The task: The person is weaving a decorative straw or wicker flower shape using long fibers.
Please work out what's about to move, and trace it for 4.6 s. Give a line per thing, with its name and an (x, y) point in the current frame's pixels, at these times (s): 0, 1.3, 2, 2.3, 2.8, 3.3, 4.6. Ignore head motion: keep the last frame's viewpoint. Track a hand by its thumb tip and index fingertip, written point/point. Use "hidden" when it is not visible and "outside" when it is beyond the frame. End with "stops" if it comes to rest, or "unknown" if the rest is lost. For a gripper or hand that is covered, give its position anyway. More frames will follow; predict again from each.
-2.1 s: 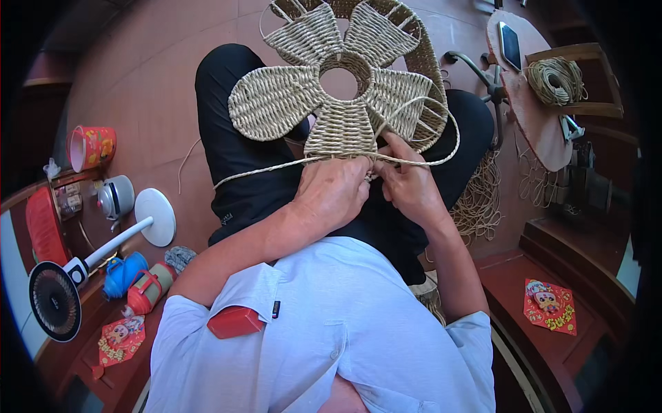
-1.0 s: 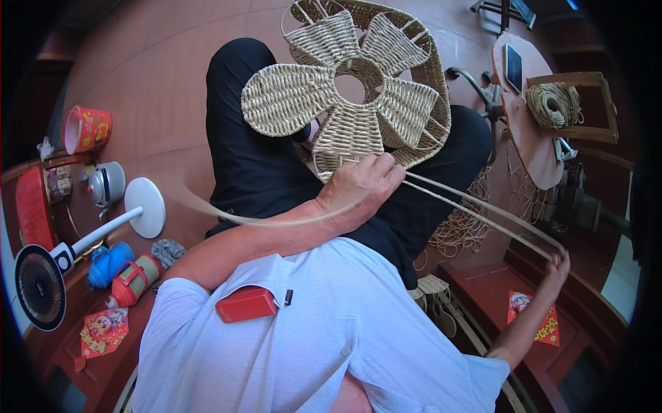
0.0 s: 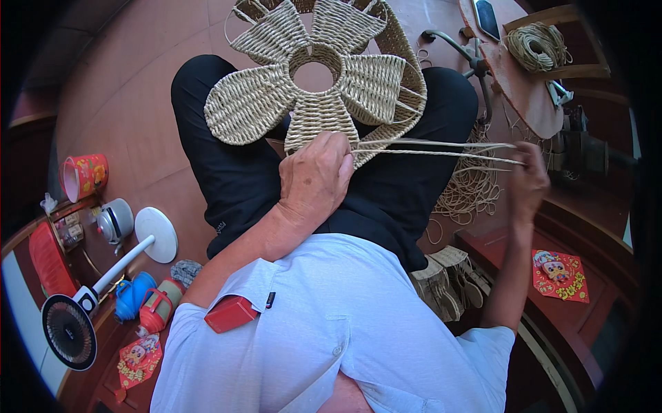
long straw weaving cord: (465, 155) (399, 144) (510, 181) (515, 202) (481, 199) (389, 161) (386, 145)
left hand: (347, 154)/(341, 156) (353, 175)/(348, 155) (380, 157)/(373, 149) (374, 154)/(368, 148) (342, 154)/(335, 155) (343, 153)/(333, 154) (322, 161)/(326, 133)
right hand: (517, 153)/(519, 144) (366, 155)/(373, 116) (565, 196)/(568, 200) (583, 238)/(583, 241) (594, 238)/(593, 239) (391, 172)/(392, 152) (343, 174)/(341, 159)

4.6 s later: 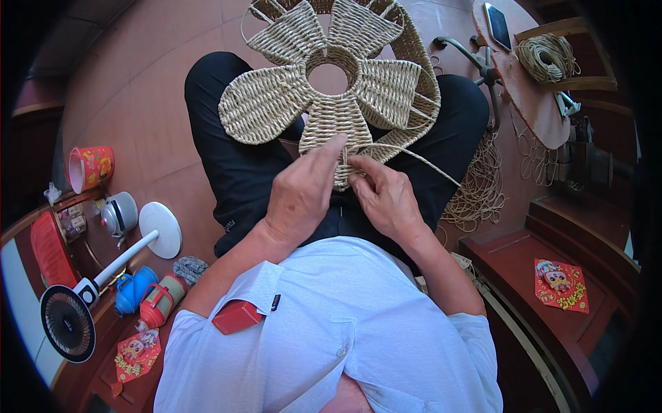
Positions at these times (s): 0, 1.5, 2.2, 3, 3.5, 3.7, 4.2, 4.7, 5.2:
long straw weaving cord: (398, 151) (392, 171) (311, 163) (168, 199) (279, 167) (205, 153) (213, 147) (259, 162) (233, 167)
left hand: (335, 164)/(341, 136) (277, 111)/(278, 104) (297, 168)/(292, 165) (35, 228)/(40, 227) (270, 175)/(268, 164) (151, 150)/(150, 153) (239, 195)/(245, 166) (295, 163)/(297, 144) (229, 170)/(236, 159)
right hand: (355, 178)/(353, 163) (323, 188)/(311, 167) (321, 187)/(317, 170) (298, 181)/(305, 177) (312, 171)/(322, 170) (312, 167)/(321, 165) (313, 177)/(315, 171) (312, 181)/(314, 168) (290, 183)/(297, 173)

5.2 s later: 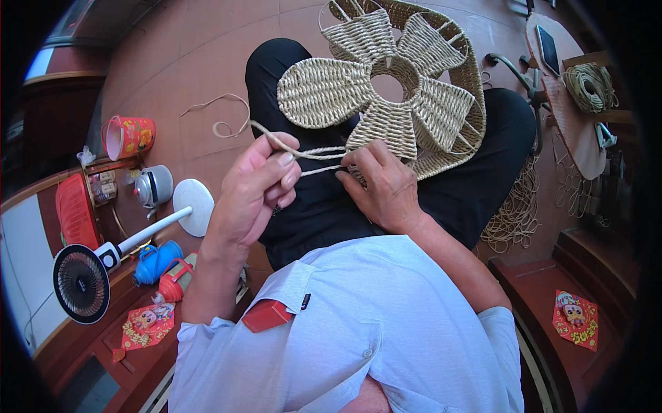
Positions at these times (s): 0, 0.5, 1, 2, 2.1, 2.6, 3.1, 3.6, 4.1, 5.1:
long straw weaving cord: (290, 151) (215, 146) (286, 60) (308, 134) (308, 136) (306, 141) (310, 150) (316, 155) (472, 171) (477, 137)
left hand: (288, 152)/(296, 143) (53, 156)/(60, 153) (168, 132)/(174, 119) (367, 183)/(365, 162) (370, 185)/(367, 163) (377, 199)/(378, 174) (374, 197)/(373, 168) (374, 198)/(380, 170) (397, 173)/(392, 169) (398, 186)/(399, 175)
right hand: (344, 175)/(352, 166) (359, 154)/(367, 159) (394, 146)/(395, 157) (390, 168)/(395, 166) (391, 169)/(396, 164) (380, 167)/(385, 161) (383, 172)/(386, 167) (377, 167)/(380, 168) (548, 164)/(540, 173) (416, 172)/(415, 143)

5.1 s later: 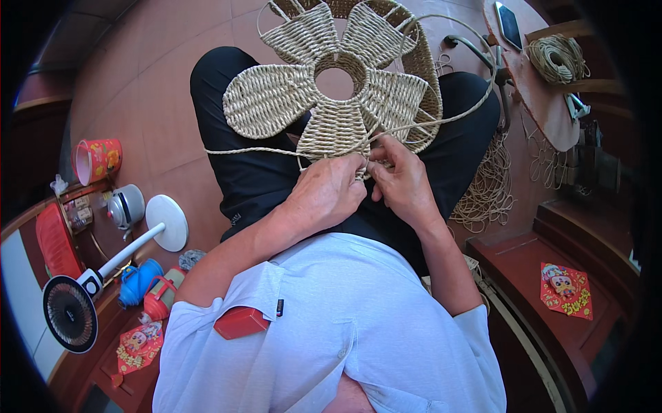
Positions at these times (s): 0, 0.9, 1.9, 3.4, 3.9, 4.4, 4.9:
long straw weaving cord: (434, 122) (472, 168) (410, 157) (416, 169) (420, 193) (409, 189) (212, 174)
left hand: (355, 182)/(356, 170) (384, 174)/(376, 168) (350, 157)/(339, 156) (335, 163)/(334, 136) (319, 157)/(310, 140) (296, 154)/(305, 138) (116, 165)/(124, 154)
right hand: (373, 165)/(370, 136) (539, 166)/(541, 152) (365, 180)/(363, 160) (354, 179)/(361, 168) (342, 182)/(339, 166) (320, 184)/(317, 165) (292, 178)/(301, 174)

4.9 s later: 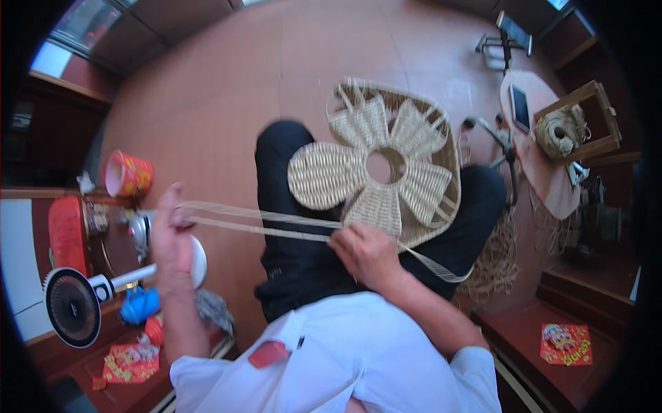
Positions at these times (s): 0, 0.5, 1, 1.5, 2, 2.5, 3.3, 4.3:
long straw weaving cord: (259, 227) (196, 219) (271, 183) (278, 195) (285, 196) (302, 215) (209, 225) (290, 214)
left hand: (169, 193)/(177, 185) (64, 202)/(70, 202) (329, 239)/(335, 237) (345, 226)/(353, 208) (349, 234)/(362, 205) (304, 219)/(302, 210) (62, 207)/(59, 201) (353, 259)/(358, 242)
right hand: (334, 245)/(342, 243) (346, 233)/(355, 236) (353, 231)/(362, 231) (347, 244)/(353, 236) (348, 245)/(356, 237) (351, 243)/(357, 233) (351, 231)/(357, 230) (359, 229)/(366, 227)

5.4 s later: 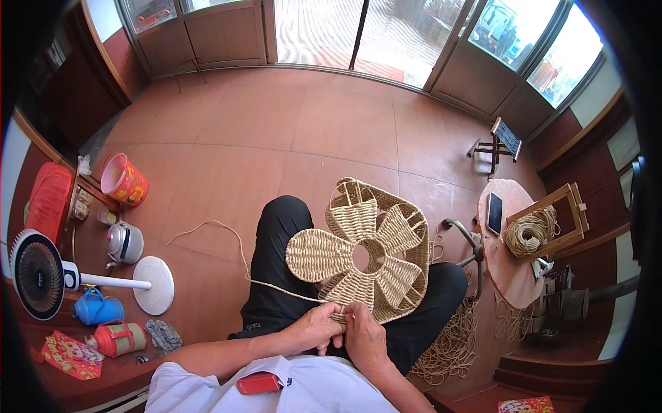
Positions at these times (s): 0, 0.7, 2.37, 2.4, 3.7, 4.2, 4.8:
long straw weaving cord: (269, 286) (269, 288) (425, 323) (425, 323) (405, 331) (427, 323) (444, 317)
left hand: (344, 329)/(346, 318) (346, 303)/(346, 318) (356, 321)/(357, 316) (355, 322)/(358, 316) (351, 333)/(357, 315) (376, 331)/(376, 321) (360, 310)/(354, 309)
right hand: (346, 317)/(350, 310) (345, 311)/(353, 310) (382, 322)/(385, 317) (382, 322)/(385, 317) (373, 316)/(381, 297) (457, 318)/(463, 306) (531, 332)/(530, 326)

